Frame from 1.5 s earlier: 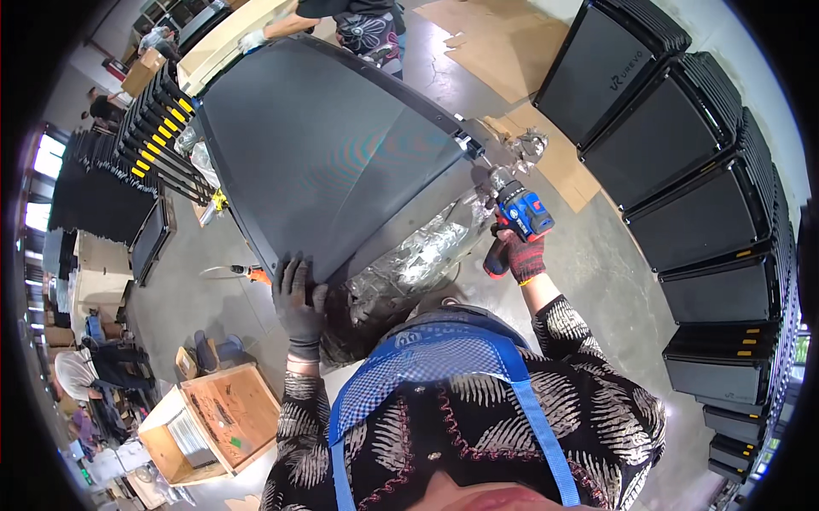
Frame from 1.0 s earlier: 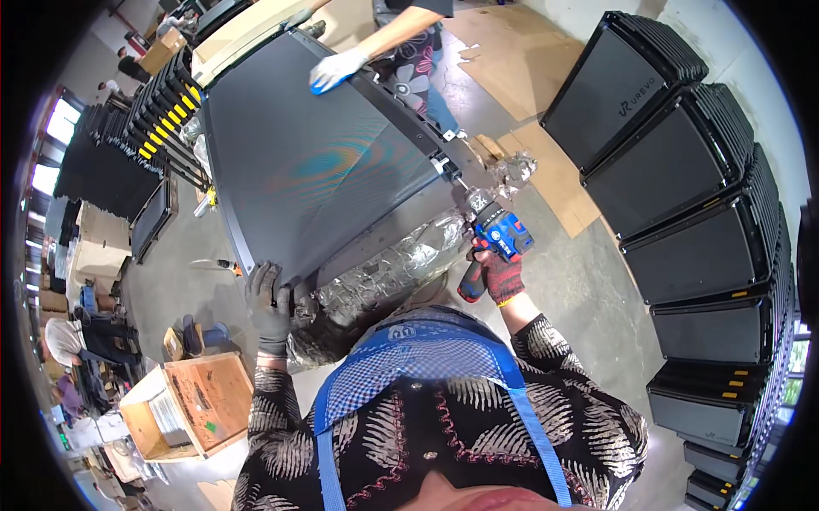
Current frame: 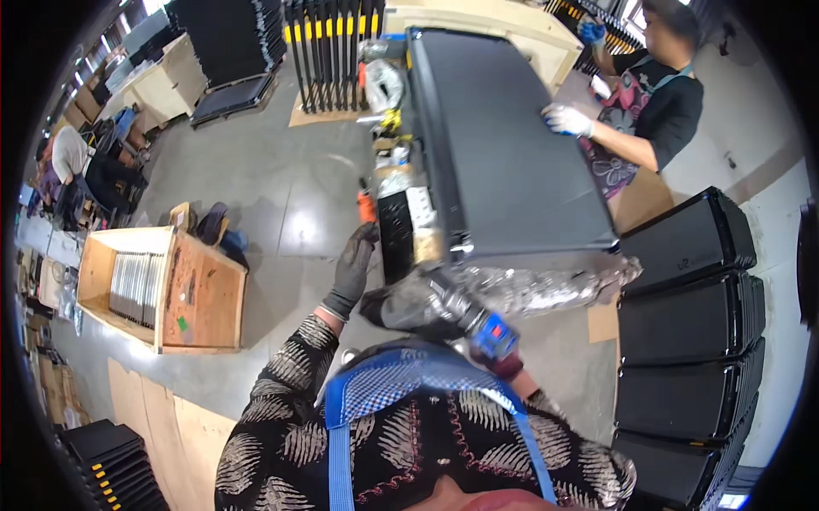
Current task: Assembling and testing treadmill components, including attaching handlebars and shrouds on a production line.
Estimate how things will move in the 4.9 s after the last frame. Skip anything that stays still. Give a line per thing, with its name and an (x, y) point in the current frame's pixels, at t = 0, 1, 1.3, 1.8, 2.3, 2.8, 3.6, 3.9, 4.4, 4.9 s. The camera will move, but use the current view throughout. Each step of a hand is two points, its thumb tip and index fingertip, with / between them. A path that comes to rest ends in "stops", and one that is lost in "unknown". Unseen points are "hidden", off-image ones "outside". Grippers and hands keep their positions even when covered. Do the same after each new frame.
black metal treadmill frame: hidden (297, 57) (297, 57) (297, 57) (297, 57) (306, 30) (260, 71) (243, 87) (224, 87) (212, 41)
left hand: (363, 242)/(368, 227) (216, 255)/(220, 256) (220, 251)/(225, 246) (218, 186)/(218, 192) (223, 118)/(224, 124) (221, 91)/(222, 97) (255, 17)/(252, 16) (239, 32)/(235, 27) (207, 52)/(201, 46) (182, 84)/(175, 82)
right hand: (479, 333)/(475, 316) (419, 294)/(424, 302) (414, 165)/(417, 166) (276, 72)/(276, 70) (273, 26)/(276, 23) (298, 6)/(306, 6) (268, 76)/(265, 84) (261, 89)/(255, 96) (252, 80)/(247, 88) (258, 23)/(245, 27)

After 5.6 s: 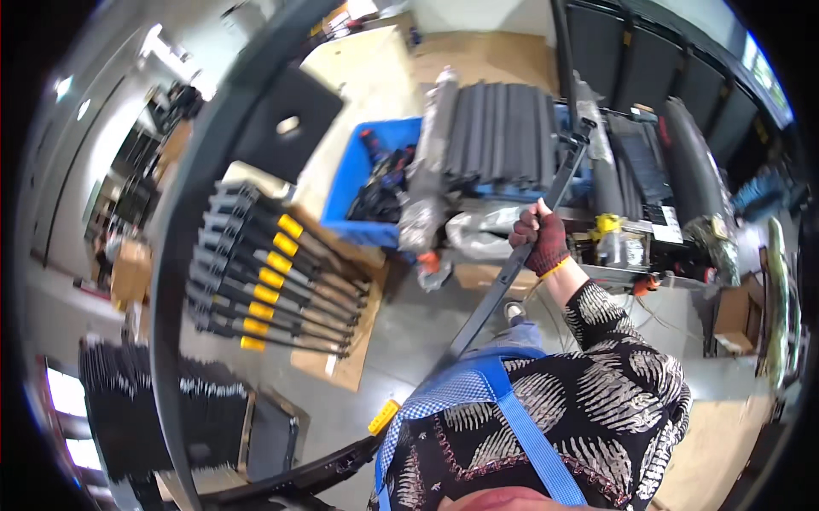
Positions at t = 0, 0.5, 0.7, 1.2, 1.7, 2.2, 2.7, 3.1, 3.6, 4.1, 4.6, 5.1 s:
black metal treadmill frame: (352, 262) (520, 137) (548, 140) (567, 180) (564, 186) (559, 158) stops
white perforated sheet of black pads: (663, 224) (663, 224) (663, 224) (663, 224) (663, 224) (681, 232) (554, 176) (503, 197) (455, 215) (433, 231) (443, 221) (510, 204)
left hand: (270, 459)/(260, 458) (300, 182)/(295, 187) (363, 112)/(359, 120) (417, 122)/(399, 127) (415, 113)/(397, 110) (457, 129)/(453, 125) (538, 215)/(537, 187) (494, 211)/(494, 207) (458, 244)/(453, 225) (427, 250)/(429, 245) (438, 241)/(436, 230) (506, 218)/(505, 211)
right hand: (541, 197)/(537, 211) (674, 208)/(669, 212) (684, 221)/(679, 224) (683, 219)/(677, 224) (668, 251)/(665, 261) (697, 248)/(695, 245) (583, 188)/(576, 178) (521, 196)/(519, 180) (474, 187)/(475, 178) (480, 161)/(482, 164) (484, 160)/(488, 163) (514, 207)/(516, 198)

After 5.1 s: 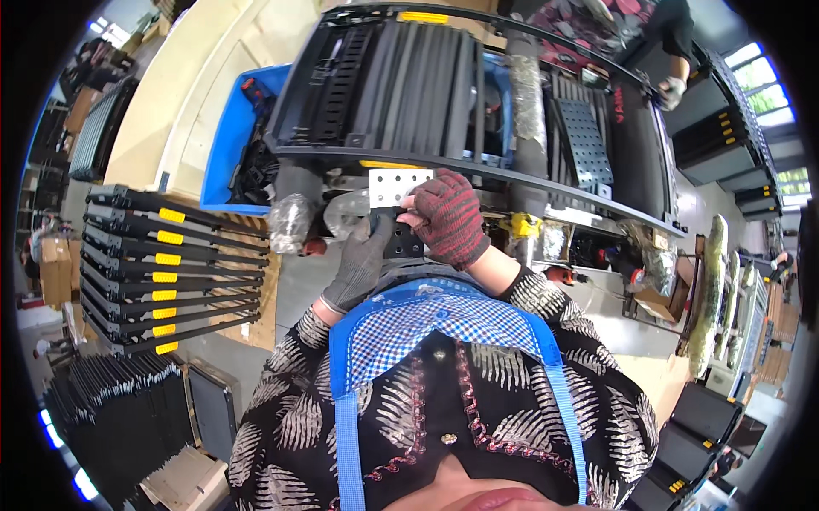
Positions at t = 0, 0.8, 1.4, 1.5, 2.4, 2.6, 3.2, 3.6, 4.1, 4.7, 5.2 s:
white perforated sheet of black pads: (401, 211) (537, 235) (559, 237) (554, 235) (604, 228) (585, 230) (585, 234) (588, 235) (591, 246) (595, 215) (597, 224)
left hand: (394, 229)/(395, 214) (507, 260)/(500, 237) (530, 258)/(522, 239) (518, 256)/(513, 238) (557, 226)/(553, 218) (551, 239)/(541, 222) (546, 236)/(533, 223) (548, 237)/(534, 221) (581, 257)/(578, 243) (539, 242)/(535, 240) (396, 357)/(397, 343)
right hand: (405, 217)/(408, 205) (605, 180)/(605, 177) (595, 185)/(597, 181) (599, 183)/(602, 179) (579, 249)/(588, 247) (626, 211)/(632, 208) (664, 213)/(662, 210) (665, 211)/(666, 207) (590, 253)/(579, 259) (584, 236)/(581, 234) (590, 227)/(587, 229)

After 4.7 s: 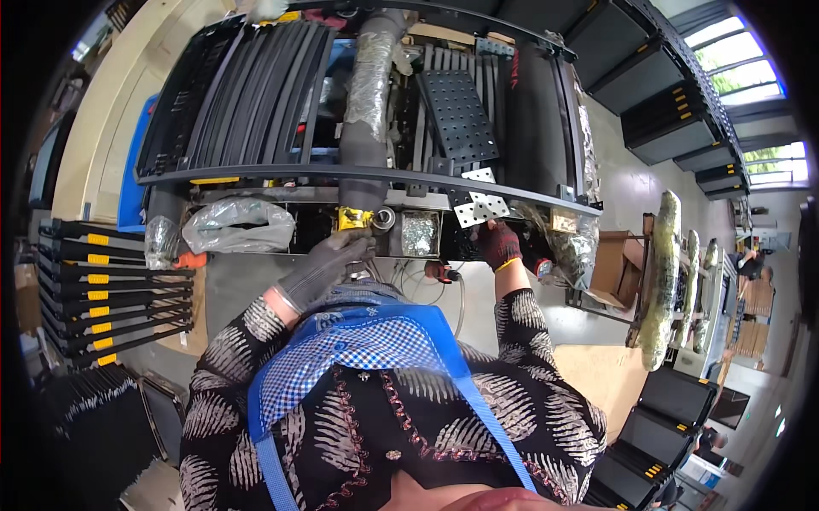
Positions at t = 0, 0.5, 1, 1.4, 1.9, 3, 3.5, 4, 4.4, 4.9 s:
white perforated sheet of black pads: (479, 198) (446, 210) (407, 320) hidden hidden hidden hidden hidden hidden hidden
black UREVO deck board with belt: (160, 422) (160, 422) (160, 422) (160, 422) (160, 422) (160, 422) (174, 435) (179, 445) (184, 444) (160, 463)
left hand: (365, 239)/(372, 236) (250, 363)/(255, 350) (259, 466)/(262, 457) (239, 501)/(239, 495) (301, 501)/(303, 498) (208, 474)/(210, 474) (203, 455)/(209, 453) (216, 462)/(219, 459) (222, 463)/(227, 459) (195, 475)/(198, 470)
right hand: (476, 224)/(473, 221) (458, 213)/(457, 216) (275, 368)/(277, 358) (254, 335)/(255, 331) (178, 442)/(177, 437) (182, 414)/(183, 411) (179, 391)/(179, 383) (191, 411)/(183, 402) (169, 417)/(167, 408) (158, 436)/(156, 427)

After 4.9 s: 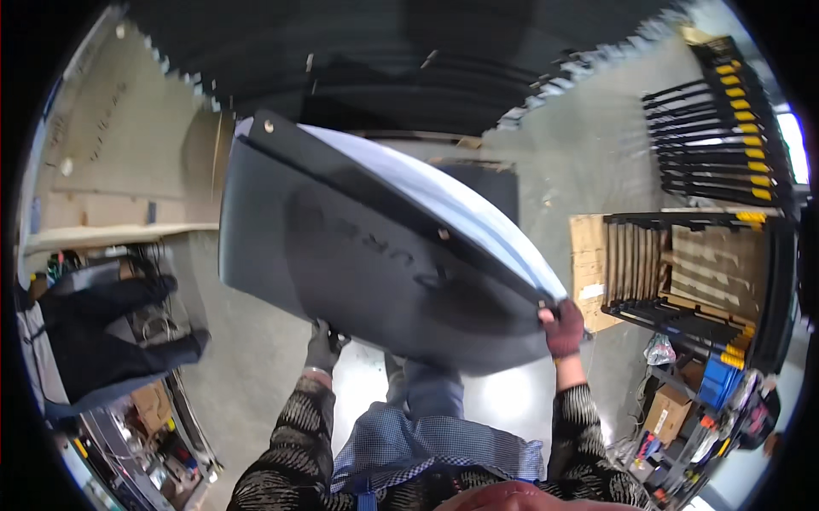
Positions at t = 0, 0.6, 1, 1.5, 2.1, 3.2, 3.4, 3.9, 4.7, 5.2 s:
black UREVO deck board with belt: (384, 255) outside outside outside outside (726, 453) (723, 454) (720, 451) stops
left hand: (320, 316)/(330, 312) (513, 501)/(508, 497) (594, 510)/(576, 508) outside/(614, 505) (668, 485)/(666, 477) (703, 458)/(705, 448) (715, 462)/(704, 459) (718, 464)/(707, 462) (693, 439)/(691, 436) (688, 433)/(686, 430)
right hand: (538, 310)/(555, 304) outside outside outside outside (728, 477)/(726, 480) (726, 472)/(724, 474) (724, 467)/(721, 469) (728, 471)/(731, 469) (693, 503)/(693, 498)

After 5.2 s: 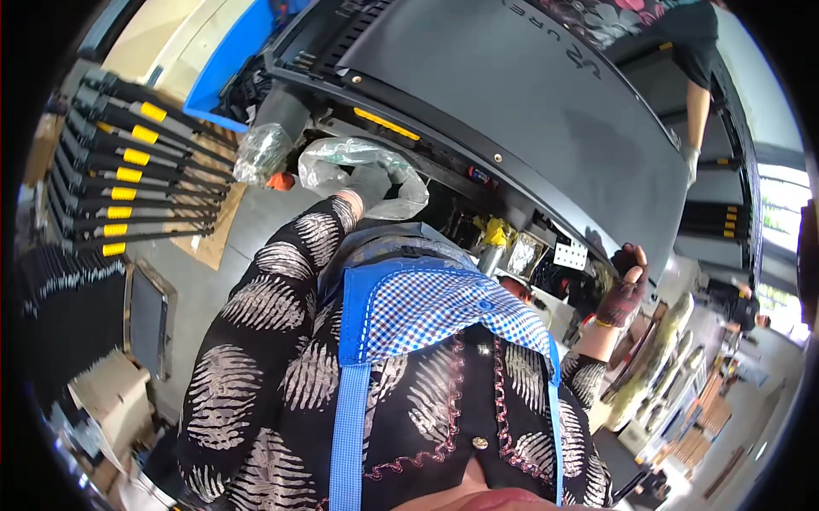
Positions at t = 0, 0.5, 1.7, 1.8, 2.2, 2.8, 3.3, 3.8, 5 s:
orange pneumatic screwdriver: (516, 289) (516, 289) (516, 289) (518, 285) (519, 287) (510, 327) (554, 341) (633, 359) (634, 289)
left hand: (380, 182)/(380, 181) (370, 187)/(374, 186) (344, 171)/(348, 166) (338, 176)/(342, 170) (348, 153)/(358, 164) (440, 213)/(435, 211) (439, 210)/(436, 208) (474, 217)/(476, 228) (503, 212)/(504, 211)
right hand: (639, 268)/(635, 246) (527, 307)/(516, 292) (489, 289)/(498, 283) (504, 290)/(511, 293) (501, 281)/(518, 285) (489, 331)/(498, 331) (522, 354)/(530, 348) (632, 391)/(672, 367) (604, 300)/(663, 265)

